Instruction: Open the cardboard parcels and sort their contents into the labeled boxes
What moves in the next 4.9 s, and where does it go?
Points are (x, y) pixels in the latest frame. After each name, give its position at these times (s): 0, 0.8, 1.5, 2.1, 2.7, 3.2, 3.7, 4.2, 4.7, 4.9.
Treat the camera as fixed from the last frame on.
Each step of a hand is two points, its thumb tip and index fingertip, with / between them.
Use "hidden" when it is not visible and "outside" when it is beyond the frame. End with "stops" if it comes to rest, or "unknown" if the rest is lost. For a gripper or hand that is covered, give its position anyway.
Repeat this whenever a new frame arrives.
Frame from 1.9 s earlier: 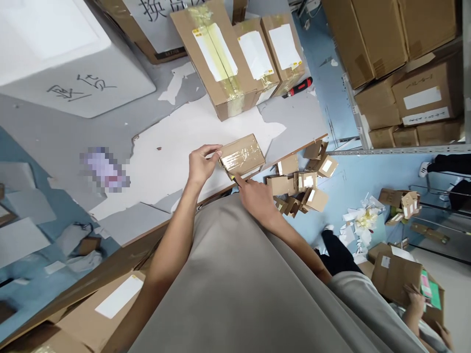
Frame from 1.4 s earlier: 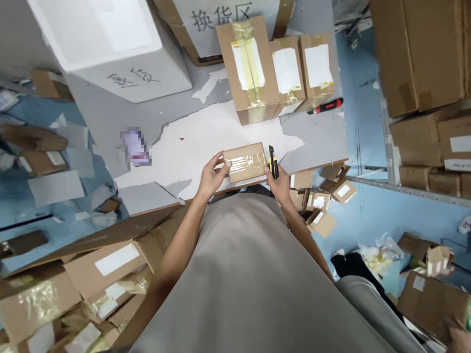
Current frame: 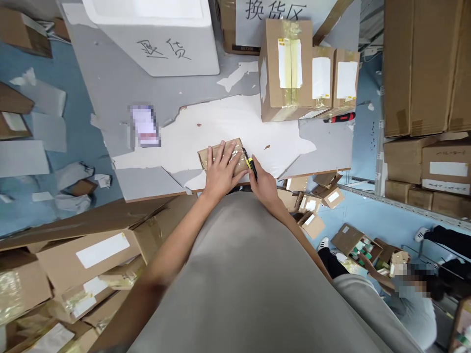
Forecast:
yellow and black utility knife: (251, 164) (250, 163) (254, 161) (259, 164) (258, 162) (248, 157) (255, 149) (217, 166) (215, 166) (210, 166)
left hand: (248, 170)/(245, 149) (247, 169)/(246, 149) (252, 164)/(246, 146) (253, 165)/(243, 147) (253, 164)/(243, 145) (214, 183)/(203, 162) (210, 171)/(206, 167) stops
right hand: (251, 171)/(251, 157) (252, 172)/(256, 151) (260, 169)/(258, 149) (267, 174)/(260, 153) (264, 174)/(262, 153) (244, 153)/(241, 154) (256, 153)/(253, 149) (227, 165)/(217, 161) (225, 166)/(216, 166) (220, 169)/(215, 168)

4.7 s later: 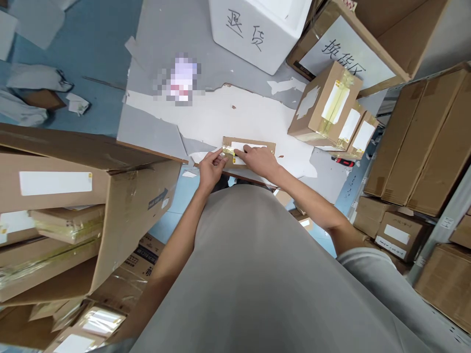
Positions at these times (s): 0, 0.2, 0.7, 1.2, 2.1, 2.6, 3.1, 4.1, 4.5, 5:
small cardboard parcel: (249, 153) (248, 153) (249, 153) (241, 150) (268, 152) stops
yellow and black utility knife: (237, 152) (234, 150) (289, 159) (295, 157) (295, 151) (267, 162) (259, 160) (297, 163) (292, 164) (291, 164)
left hand: (227, 156)/(225, 149) (227, 155)/(225, 148) (229, 153)/(225, 148) (221, 151)/(213, 145) (247, 149)/(245, 144) (260, 143)/(258, 139) (258, 143)/(257, 139) (261, 147)/(250, 132) (268, 148)/(255, 134) (270, 149)/(256, 137)
right hand: (248, 157)/(237, 152) (242, 157)/(235, 154) (287, 162)/(281, 162) (290, 156)/(288, 157) (288, 151)/(288, 162) (267, 168)/(266, 156) (258, 166)/(260, 157) (296, 164)/(293, 160) (290, 166)/(289, 157) (293, 168)/(291, 157)

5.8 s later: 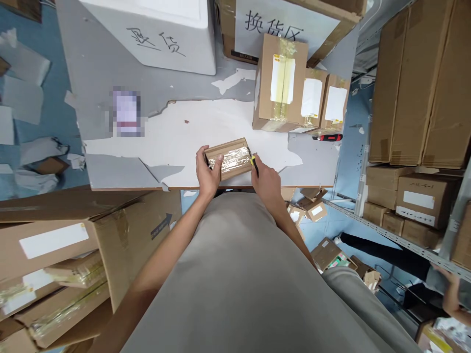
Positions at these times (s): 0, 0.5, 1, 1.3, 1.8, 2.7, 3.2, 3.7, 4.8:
yellow and black utility knife: (254, 163) (253, 159) (256, 166) (257, 170) (258, 172) (276, 157) stops
left hand: (221, 157)/(208, 146) (222, 157)/(210, 148) (225, 157)/(213, 150) (226, 158)/(214, 152) (225, 157)/(212, 152) (213, 157)/(200, 156) (223, 158)/(209, 156) (223, 156)/(211, 152) unknown
right hand: (255, 168)/(255, 155) (258, 169)/(255, 154) (259, 176)/(258, 163) (260, 179)/(259, 163) (264, 183)/(260, 169) (250, 166)/(248, 157) (254, 172)/(254, 171) (255, 163)/(259, 150) (254, 150)/(253, 147)

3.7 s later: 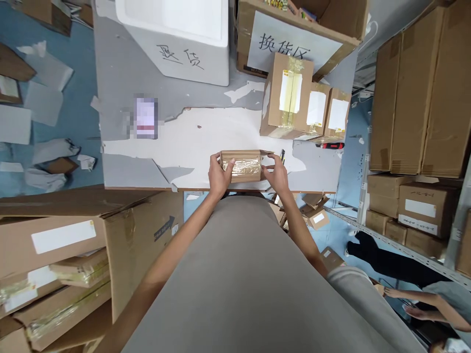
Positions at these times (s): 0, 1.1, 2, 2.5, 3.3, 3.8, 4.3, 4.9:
small cardboard parcel: (241, 166) (240, 159) (238, 158) (237, 158) (239, 159) stops
right hand: (262, 166)/(266, 154) (263, 153)/(261, 151) (250, 153)/(256, 133) (270, 153)/(272, 144) (267, 156)/(269, 150) (265, 158)/(259, 150) (257, 162)/(253, 151) (246, 157)/(240, 153)

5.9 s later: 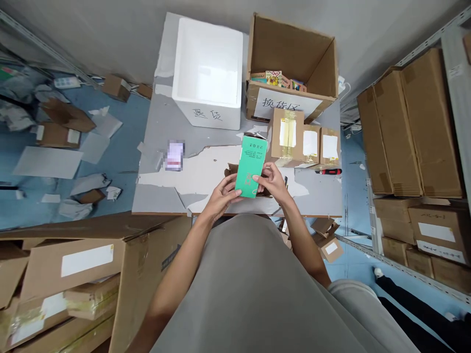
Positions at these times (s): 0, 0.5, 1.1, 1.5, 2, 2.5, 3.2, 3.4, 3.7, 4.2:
green and pink product box: (251, 166) (248, 169) (245, 172) (237, 174) (226, 180) (200, 182) (193, 183) (200, 182) (207, 175) (216, 174)
left hand: (243, 192)/(240, 175) (246, 193)/(235, 177) (242, 196)/(237, 185) unknown
right hand: (251, 176)/(262, 171) (243, 151)/(248, 130) (247, 141)/(245, 140) (238, 148)/(243, 146) (230, 153)/(235, 151) (199, 156)/(203, 152) (192, 160)/(192, 148) (200, 161)/(193, 150) (206, 170)/(197, 162) (218, 208)/(214, 207)

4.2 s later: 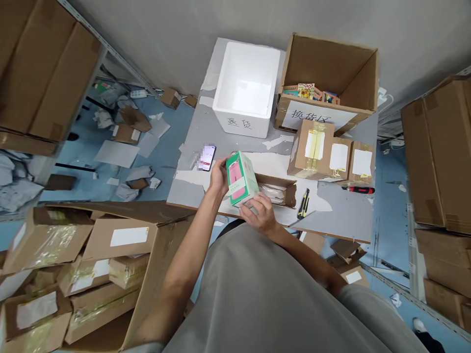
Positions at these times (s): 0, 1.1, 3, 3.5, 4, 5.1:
small cardboard parcel: (274, 192) (274, 192) (264, 207) (282, 250) hidden hidden
green and pink product box: (241, 178) (252, 87) (256, 97) stops
right hand: (238, 210)/(235, 209) (241, 92)/(241, 100) (290, 212)/(285, 217) unknown

